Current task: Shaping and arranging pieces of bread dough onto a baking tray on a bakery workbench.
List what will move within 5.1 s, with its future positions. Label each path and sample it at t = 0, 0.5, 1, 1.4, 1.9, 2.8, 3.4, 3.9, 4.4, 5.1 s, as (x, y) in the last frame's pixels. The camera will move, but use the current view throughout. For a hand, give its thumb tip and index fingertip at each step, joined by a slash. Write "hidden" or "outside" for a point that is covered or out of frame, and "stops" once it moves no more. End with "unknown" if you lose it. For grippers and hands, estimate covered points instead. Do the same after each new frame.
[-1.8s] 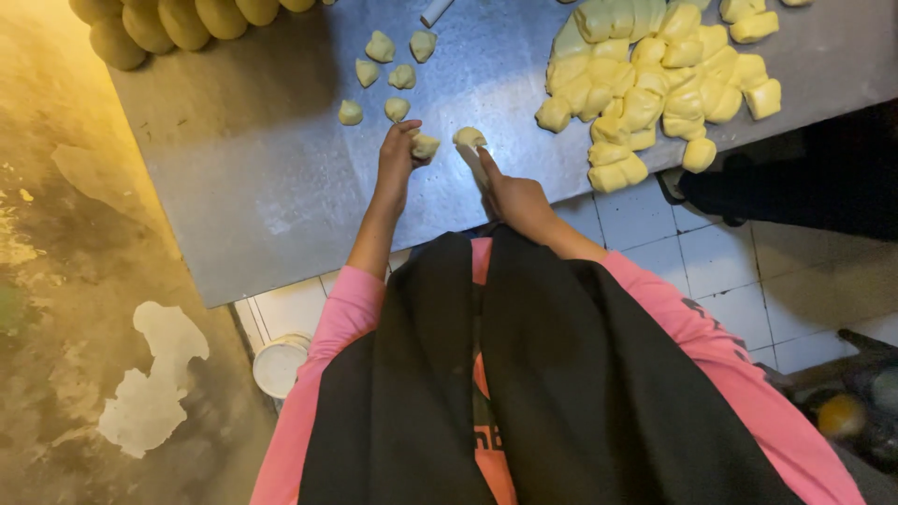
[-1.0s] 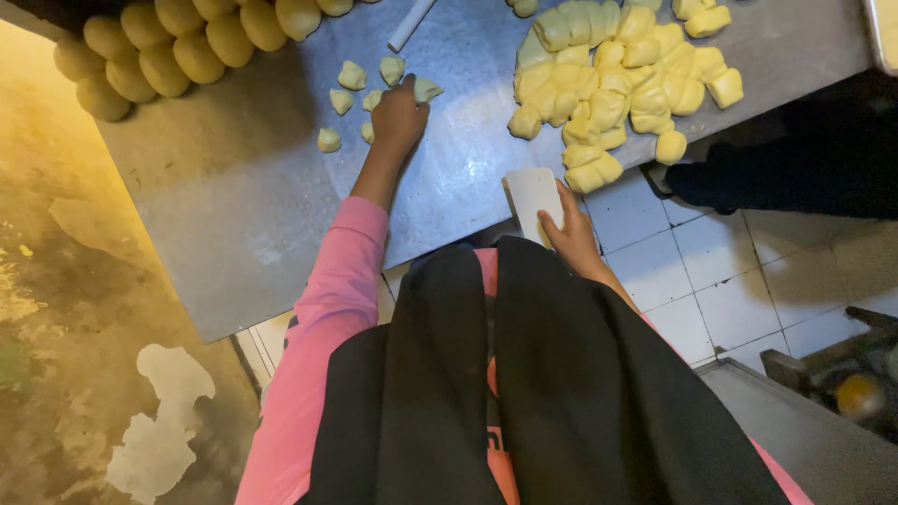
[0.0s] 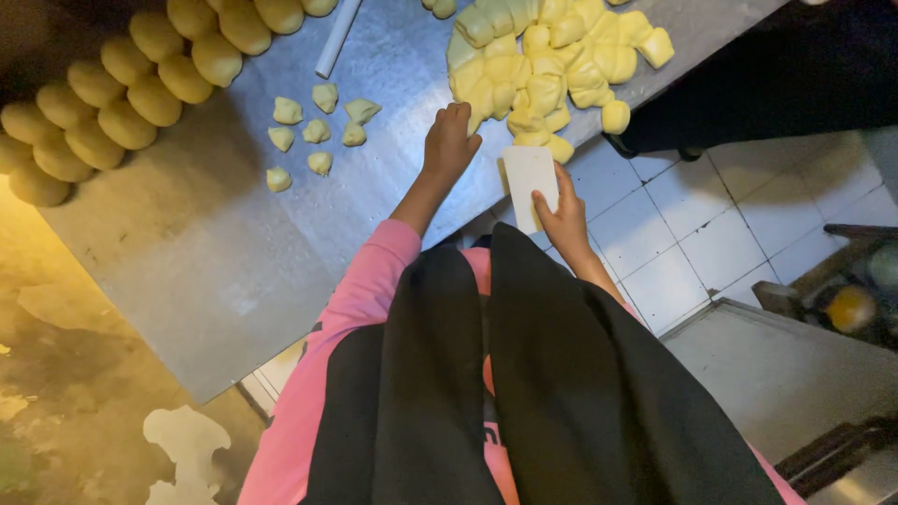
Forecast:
white plastic dough scraper: (530, 182) (487, 160) (455, 197) (428, 211) (407, 209) (444, 227) (513, 181) (537, 181) (542, 213) (525, 211)
small dough chunk: (466, 119) (419, 217) (419, 207) (412, 206) (422, 191) (419, 191) (407, 143) (381, 127) stops
small dough piece: hidden hidden hidden hidden hidden (364, 243) hidden hidden (289, 11) (289, 11)
left hand: (476, 141)/(468, 119) (420, 231)/(411, 218) (418, 231)/(408, 203) (416, 223)/(406, 205) (410, 224)/(405, 213) (393, 213)/(389, 194) (412, 157)/(401, 150) (375, 86)/(363, 77) (393, 18)/outside (383, 53)/(374, 41)
right hand: (534, 194)/(552, 160) (494, 169)/(501, 131) (464, 202)/(469, 165) (441, 219)/(436, 180) (426, 227)/(411, 190) (463, 240)/(449, 203) (517, 190)/(534, 153) (539, 190)/(562, 159) (540, 219)/(568, 201) (523, 218)/(548, 200)

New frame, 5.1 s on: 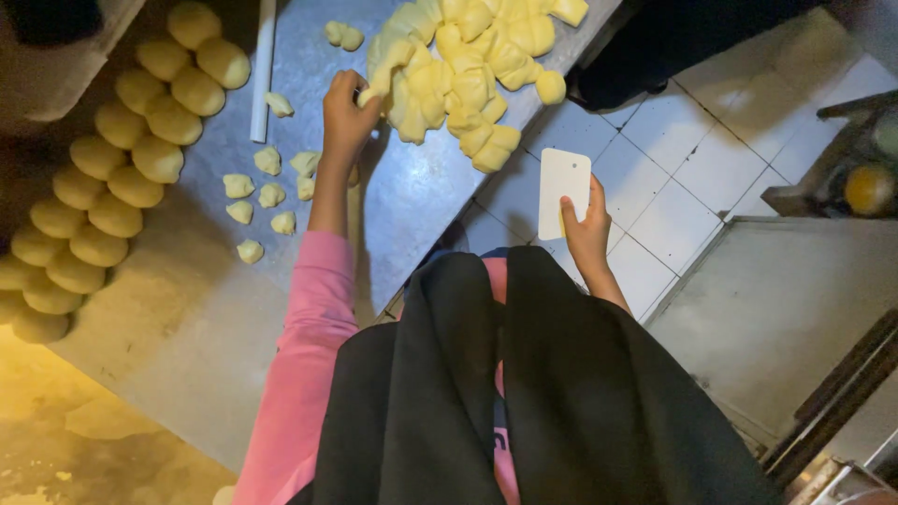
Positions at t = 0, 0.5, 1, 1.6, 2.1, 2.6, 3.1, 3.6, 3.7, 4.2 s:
white plastic dough scraper: (564, 192) (511, 178) (471, 202) (461, 208) (425, 199) (460, 212) (518, 186) (536, 165) (536, 164) (542, 149)
small dough chunk: (373, 90) (427, 236) (440, 241) (435, 236) (435, 220) (458, 220) (458, 220) (391, 120) (383, 115) (383, 115)
left hand: (376, 99)/(364, 91) (427, 224)/(437, 199) (460, 224)/(452, 212) (460, 230)/(458, 216) (458, 229)/(452, 216) (435, 229)/(432, 220) (481, 208)/(464, 173) (409, 136)/(380, 113) (397, 126)/(358, 102) (325, 88)/(304, 67)
right hand: (565, 199)/(584, 173) (517, 184)/(521, 149) (481, 208)/(469, 168) (479, 218)/(461, 182) (452, 212)/(424, 177) (485, 227)/(458, 194) (526, 196)/(527, 154) (539, 171)/(548, 134) (539, 168)/(548, 132) (544, 153)/(556, 120)

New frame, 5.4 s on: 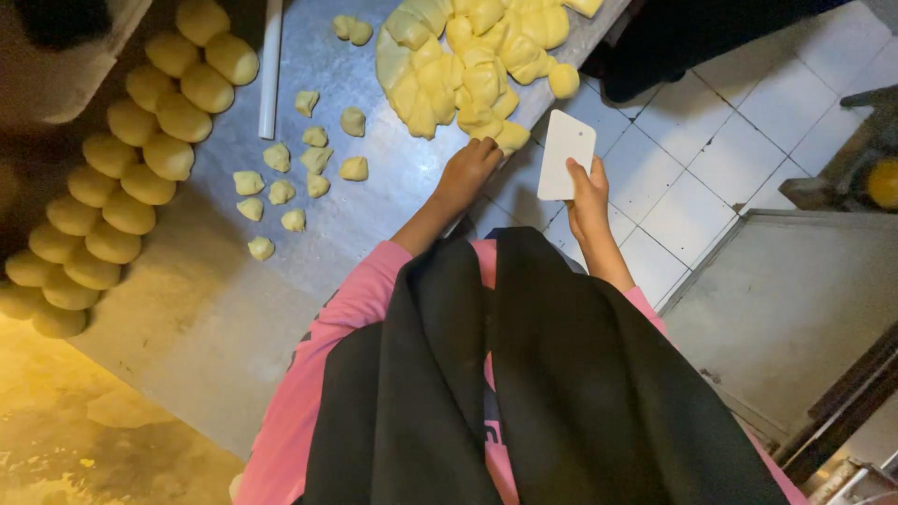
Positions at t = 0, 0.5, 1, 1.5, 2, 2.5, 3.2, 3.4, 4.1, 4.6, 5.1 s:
white plastic dough scraper: (565, 154) (521, 147) (523, 143) (524, 143) (534, 150) (459, 237) (409, 283) (404, 280) (374, 271) (479, 270) (504, 250)
small dough chunk: (494, 147) (476, 188) (453, 239) (409, 264) (409, 277) (411, 268) (398, 284) (400, 283) (398, 258) (431, 261) (414, 240)
elongated dough piece: hidden hidden hidden (465, 196) (466, 216) stops
left hand: (493, 171)/(500, 158) (474, 217)/(472, 204) (453, 264)/(448, 254) (393, 277)/(390, 270) (407, 283)/(401, 274) (421, 283)/(401, 259) (411, 293)/(403, 285) (413, 295)/(407, 285) (407, 294)/(393, 280) (399, 280)/(384, 267) (423, 249)/(410, 248)
right hand: (571, 161)/(573, 145) (531, 151)/(520, 140) (530, 148)/(522, 132) (532, 148)/(527, 129) (542, 157)/(545, 137) (466, 243)/(467, 226) (428, 286)/(404, 253) (427, 292)/(404, 258) (407, 281)/(373, 253) (488, 281)/(480, 244) (508, 255)/(509, 222)

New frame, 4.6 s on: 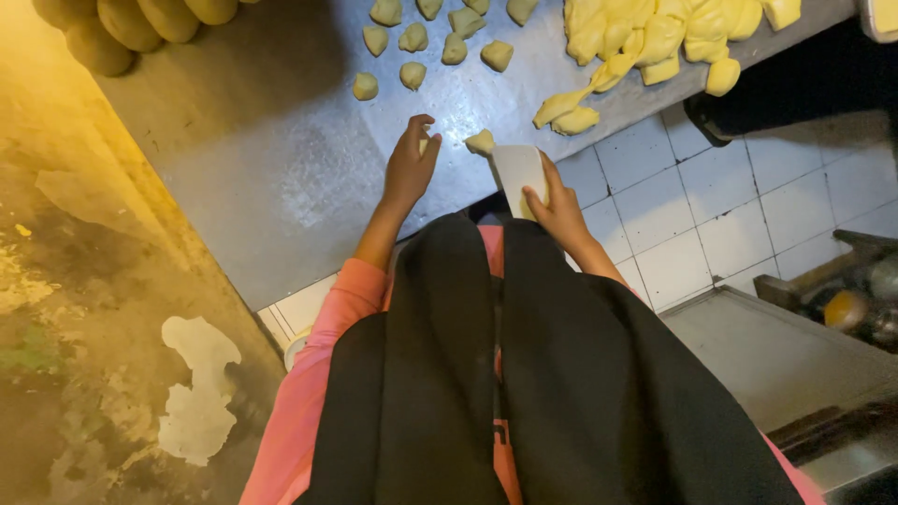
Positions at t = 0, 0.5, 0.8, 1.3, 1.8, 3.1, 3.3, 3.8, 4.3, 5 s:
white plastic dough scraper: (519, 175) (550, 171) (550, 167) (478, 135) (461, 126) (518, 116) (510, 107) (542, 124) (594, 164) (582, 161)
small dough chunk: (480, 142) (473, 114) (466, 116) (456, 130) (450, 135) (490, 94) stops
elongated dough piece: (558, 107) (558, 107) (558, 107) (558, 107) (558, 107) (558, 107) (558, 107) (568, 112) (576, 116) (466, 139)
left hand: (440, 142)/(432, 122) (475, 129)/(463, 120) (464, 128)/(460, 114) (458, 136)/(455, 124) (443, 154)/(441, 148) (451, 106)/(454, 90) (460, 110)/(459, 81) (478, 123)/(485, 99) (569, 130)/(563, 106) (464, 145)/(453, 133)
right hand: (522, 190)/(536, 150) (551, 178)/(571, 146) (551, 172)/(571, 141) (484, 145)/(498, 101) (474, 147)/(480, 99) (530, 117)/(518, 103) (521, 105)/(514, 95) (550, 128)/(566, 112) (599, 167)/(619, 152) (583, 165)/(602, 148)

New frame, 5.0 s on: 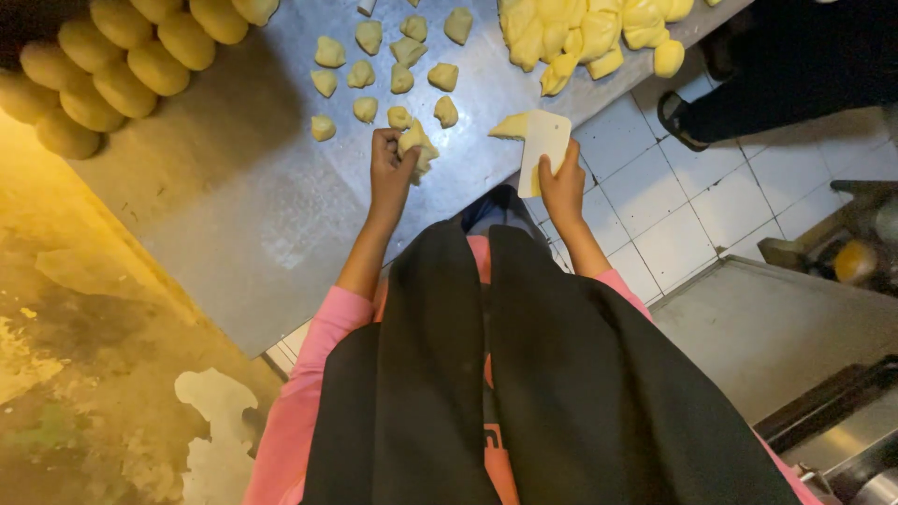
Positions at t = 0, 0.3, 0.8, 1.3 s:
white plastic dough scraper: (543, 151) (539, 142) (413, 177) (395, 165)
elongated dough piece: (417, 146) (410, 176) (385, 196) (416, 175)
left hand: (420, 150)/(408, 140) (419, 190)/(421, 165) (403, 194)/(395, 182) (408, 194)/(404, 183)
right hand: (545, 156)/(562, 136) (537, 156)/(555, 137) (424, 182)/(425, 148) (413, 198)/(408, 165)

